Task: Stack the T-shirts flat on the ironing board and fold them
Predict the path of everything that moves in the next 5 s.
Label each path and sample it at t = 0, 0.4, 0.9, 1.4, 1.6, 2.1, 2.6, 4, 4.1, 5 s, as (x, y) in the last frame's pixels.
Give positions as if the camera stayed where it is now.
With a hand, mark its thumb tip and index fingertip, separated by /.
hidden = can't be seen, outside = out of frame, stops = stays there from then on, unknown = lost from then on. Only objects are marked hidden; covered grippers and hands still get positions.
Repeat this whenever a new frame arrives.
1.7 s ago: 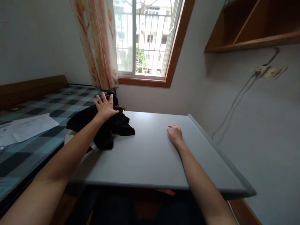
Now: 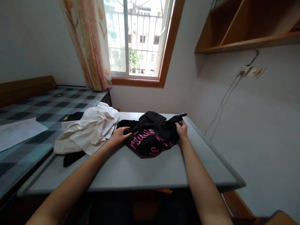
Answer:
black T-shirt with pink lettering: (150, 136) (149, 135) (149, 137) (148, 138) (150, 137) (154, 135) (153, 138) (159, 129) (160, 119) (157, 130)
left hand: (132, 133)/(131, 129) (130, 127)/(130, 129) (122, 126)/(124, 123) (122, 131)/(122, 122) (125, 131)/(124, 125) (117, 116)/(115, 116) unknown
right hand: (176, 121)/(177, 119) (165, 125)/(162, 119) (163, 126)/(163, 128) (161, 129)/(162, 130) (164, 125)/(165, 126) (189, 119)/(187, 121) (168, 124)/(169, 123) (194, 102)/(191, 103) (206, 91)/(202, 91) (179, 135)/(176, 133)

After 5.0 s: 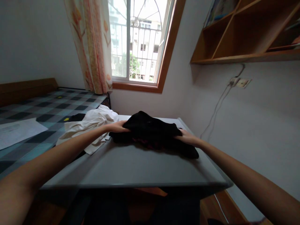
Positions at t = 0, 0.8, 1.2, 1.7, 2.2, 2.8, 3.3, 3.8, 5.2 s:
black T-shirt with pink lettering: (154, 133) (156, 146) (156, 122) (165, 104) (163, 150) (159, 154) stops
left hand: (128, 132)/(132, 128) (124, 147)/(126, 144) (132, 108)/(134, 104) (136, 92)/(137, 87) (135, 108)/(133, 98) (141, 136)/(142, 128) (136, 126)/(135, 121) (142, 131)/(137, 127) (146, 117)/(144, 115)
right hand: (174, 137)/(172, 136) (185, 157)/(178, 150) (188, 110)/(186, 108) (209, 98)/(213, 97) (192, 110)/(196, 108) (182, 129)/(182, 129) (193, 131)/(194, 132) (193, 124)/(194, 124) (162, 119)/(166, 117)

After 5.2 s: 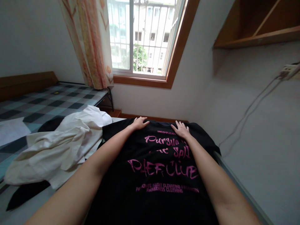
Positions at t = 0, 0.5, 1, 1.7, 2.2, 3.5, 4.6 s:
black T-shirt with pink lettering: (162, 172) (163, 173) (165, 173) (167, 181) (171, 193) (172, 184) (174, 184)
left hand: (149, 122)/(147, 118) (120, 129)/(117, 126) (119, 108)/(117, 104) (128, 184)/(138, 162) (130, 174)/(135, 156) (119, 133)/(121, 126) (132, 137)/(133, 129)
right hand: (171, 125)/(175, 121) (207, 133)/(209, 139) unknown

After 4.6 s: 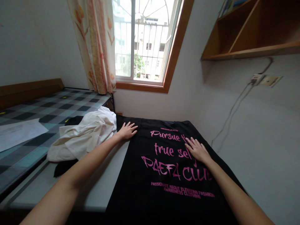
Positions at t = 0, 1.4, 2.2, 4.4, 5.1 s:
white T-shirt: (86, 134) (86, 134) (86, 134) hidden (96, 135)
left hand: (137, 132)/(137, 126) (136, 130)/(134, 124) (122, 122)/(124, 118) unknown
right hand: (186, 145)/(186, 139) (179, 139)/(181, 134) (183, 144)/(184, 137) (181, 145)/(182, 137) (168, 138)/(171, 132)

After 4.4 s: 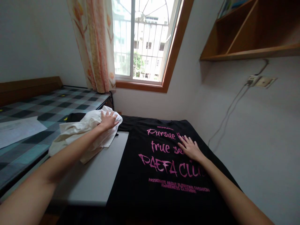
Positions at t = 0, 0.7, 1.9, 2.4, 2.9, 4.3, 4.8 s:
white T-shirt: hidden (95, 133) (119, 134) (145, 135) (146, 147) (140, 154) (142, 127)
right hand: (178, 143)/(180, 136) (166, 137)/(169, 131) (136, 130)/(136, 121) (179, 110)/(177, 102) (165, 153)/(162, 147) (155, 122)/(150, 111) (184, 97)/(183, 96)

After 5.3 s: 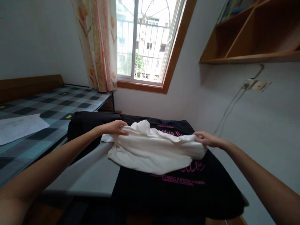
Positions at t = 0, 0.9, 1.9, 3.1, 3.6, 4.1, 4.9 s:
white T-shirt: (155, 149) (159, 125) (154, 140) (147, 137) (161, 110) (193, 157) (165, 164)
left hand: (129, 135)/(127, 134) (126, 112)/(124, 109) (130, 133)/(134, 131) (124, 131)/(128, 130) (130, 97)/(133, 90) (134, 95)/(143, 87) (145, 126)/(137, 128)
right hand: (193, 139)/(194, 138) (191, 123)/(194, 122) (184, 152)/(180, 151) (171, 142)/(169, 141) (191, 105)/(192, 96) (270, 99)/(259, 99) (186, 136)/(187, 135)

